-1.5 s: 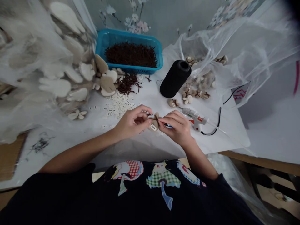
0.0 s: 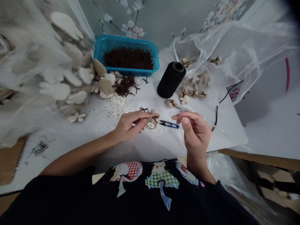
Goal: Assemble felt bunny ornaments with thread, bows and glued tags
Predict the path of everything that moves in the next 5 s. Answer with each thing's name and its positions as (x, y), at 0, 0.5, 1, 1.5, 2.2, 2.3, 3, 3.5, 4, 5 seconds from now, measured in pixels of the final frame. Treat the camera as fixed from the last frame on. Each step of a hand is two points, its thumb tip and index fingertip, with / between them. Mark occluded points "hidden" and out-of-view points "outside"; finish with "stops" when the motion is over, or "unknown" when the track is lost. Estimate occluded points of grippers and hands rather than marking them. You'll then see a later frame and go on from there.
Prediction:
felt bunny with brown bow and white tag: (151, 121) (180, 102) hidden hidden hidden hidden hidden hidden hidden hidden
left hand: (147, 121)/(153, 118) (178, 100)/(177, 95) (197, 97)/(198, 91) (178, 122)/(185, 116) (131, 135)/(136, 137) (126, 136)/(129, 140) (121, 128)/(123, 132) (113, 126)/(117, 129) (115, 127)/(122, 128) (106, 130)/(108, 141)
right hand: (181, 120)/(180, 115) (205, 133)/(201, 142) (234, 131)/(218, 137) (190, 116)/(181, 119) (131, 128)/(128, 134) (126, 131)/(123, 139) (121, 128)/(125, 138) (116, 130)/(116, 135) (122, 127)/(119, 131) (136, 124)/(127, 131)

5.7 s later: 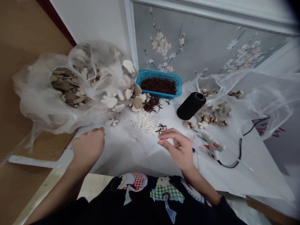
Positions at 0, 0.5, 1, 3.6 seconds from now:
left hand: (102, 133)/(100, 136) (131, 146)/(133, 144) (149, 142)/(149, 145) unknown
right hand: (158, 142)/(159, 140) (164, 148)/(163, 148) (156, 153)/(151, 145) unknown

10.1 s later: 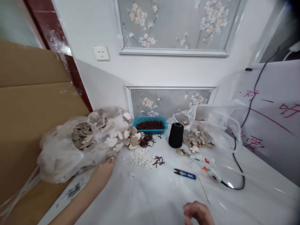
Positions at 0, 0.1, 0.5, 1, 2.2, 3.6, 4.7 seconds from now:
plain beige felt bunny: hidden hidden (156, 166) (157, 175) (157, 177) (156, 176) (155, 177)
white hot glue gun: (207, 164) (207, 164) (209, 161) (184, 174) (180, 175) (184, 179) (213, 164)
left hand: (109, 166)/(117, 161) (122, 170)/(128, 167) (153, 163)/(157, 163) (158, 170)/(160, 169) (158, 172)/(161, 170) (157, 170)/(159, 167) (155, 166)/(156, 165)

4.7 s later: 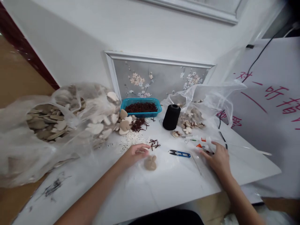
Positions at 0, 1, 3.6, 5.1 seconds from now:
plain beige felt bunny: (150, 163) (147, 170) (103, 179) hidden
left hand: (151, 152)/(150, 150) (143, 169)/(141, 157) (150, 192)/(137, 201) unknown
right hand: (200, 149)/(211, 146) (166, 151)/(167, 154) (154, 169)/(162, 187) (177, 173)/(167, 169)

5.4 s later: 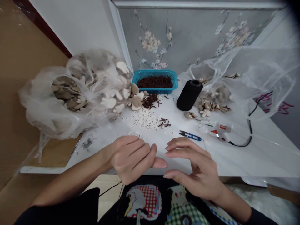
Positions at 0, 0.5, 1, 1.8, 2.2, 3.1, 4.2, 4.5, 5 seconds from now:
left hand: (159, 160)/(153, 152) (159, 163)/(153, 154) (157, 175)/(160, 155) (157, 168)/(157, 155) (157, 177)/(159, 160) (158, 159)/(152, 160) (161, 153)/(157, 150) (163, 152)/(159, 148) (161, 148)/(159, 145)
right hand: (166, 175)/(166, 157) (167, 169)/(163, 164) (169, 169)/(163, 167) (168, 168)/(162, 168) (168, 168)/(162, 168) (168, 168)/(160, 170) (171, 162)/(170, 150) (173, 159)/(174, 146) (176, 153)/(173, 144)

